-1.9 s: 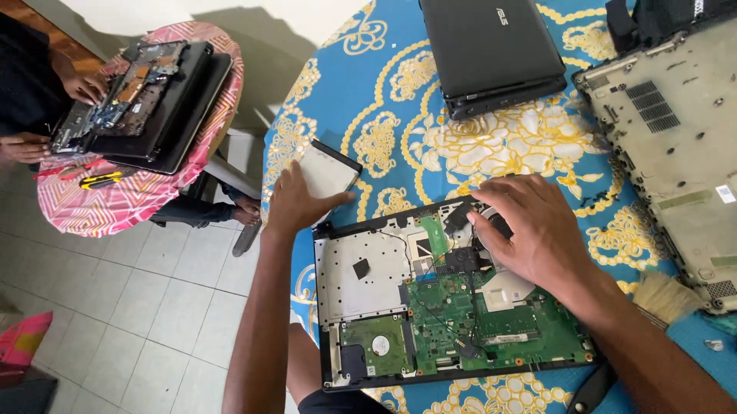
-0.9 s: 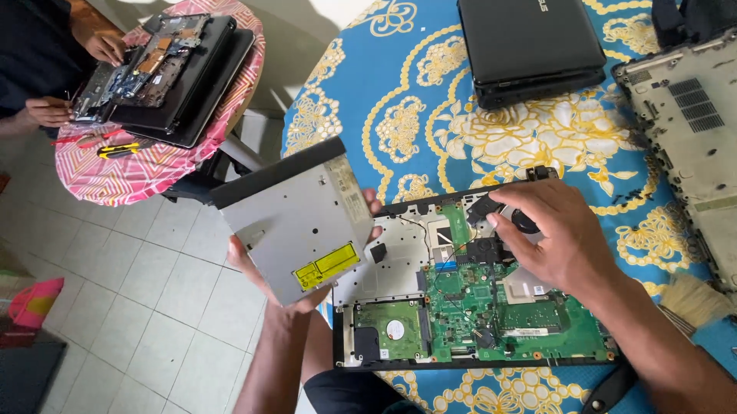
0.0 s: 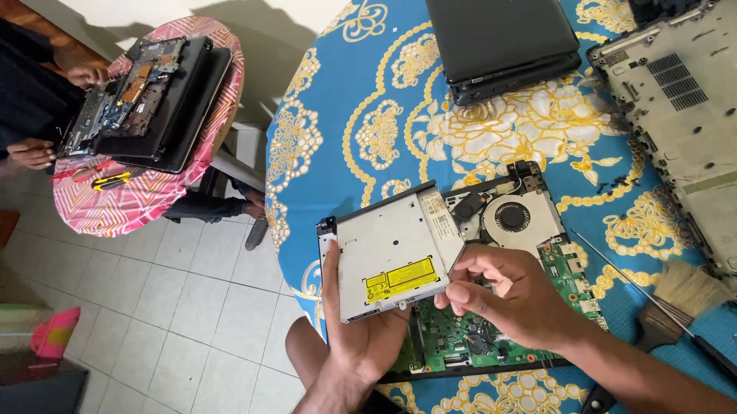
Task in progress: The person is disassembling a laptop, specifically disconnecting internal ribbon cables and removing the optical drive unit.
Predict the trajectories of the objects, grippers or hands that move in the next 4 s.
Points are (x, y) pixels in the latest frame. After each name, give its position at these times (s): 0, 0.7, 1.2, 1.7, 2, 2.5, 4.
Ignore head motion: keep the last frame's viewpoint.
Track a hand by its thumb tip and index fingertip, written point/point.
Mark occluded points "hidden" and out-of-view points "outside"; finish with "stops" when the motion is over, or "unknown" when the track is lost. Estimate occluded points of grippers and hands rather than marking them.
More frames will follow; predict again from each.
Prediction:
silver optical drive with black bezel: (389, 252) (290, 263) (331, 261) (326, 273) (336, 275) (337, 273) (280, 330)
left hand: (334, 248)/(374, 231) (282, 295)/(296, 281) (320, 298)/(355, 272) (286, 319)/(297, 289) (303, 312)/(295, 283) (308, 305)/(301, 279) (278, 375)/(277, 349)
right hand: (452, 292)/(450, 297) (447, 284)/(426, 251) (369, 340)/(326, 217) (370, 332)/(314, 242) (377, 324)/(334, 244) (364, 304)/(333, 234) unknown

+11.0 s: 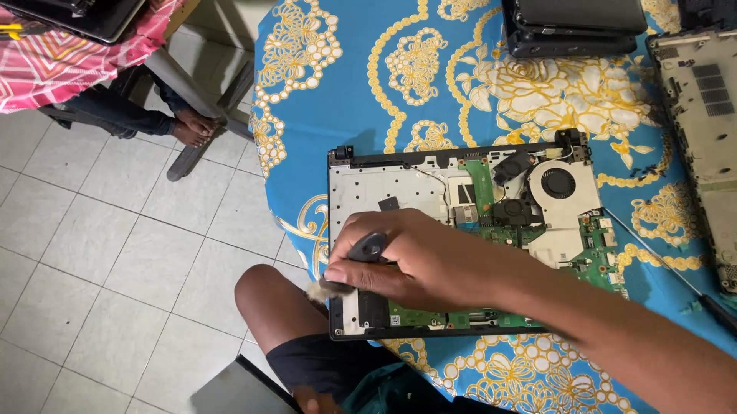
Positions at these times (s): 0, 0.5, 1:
paintbrush with black handle: (348, 265) (352, 266) (367, 271)
right hand: (334, 275)/(332, 283) (338, 269)/(339, 278) (358, 288)/(347, 285)

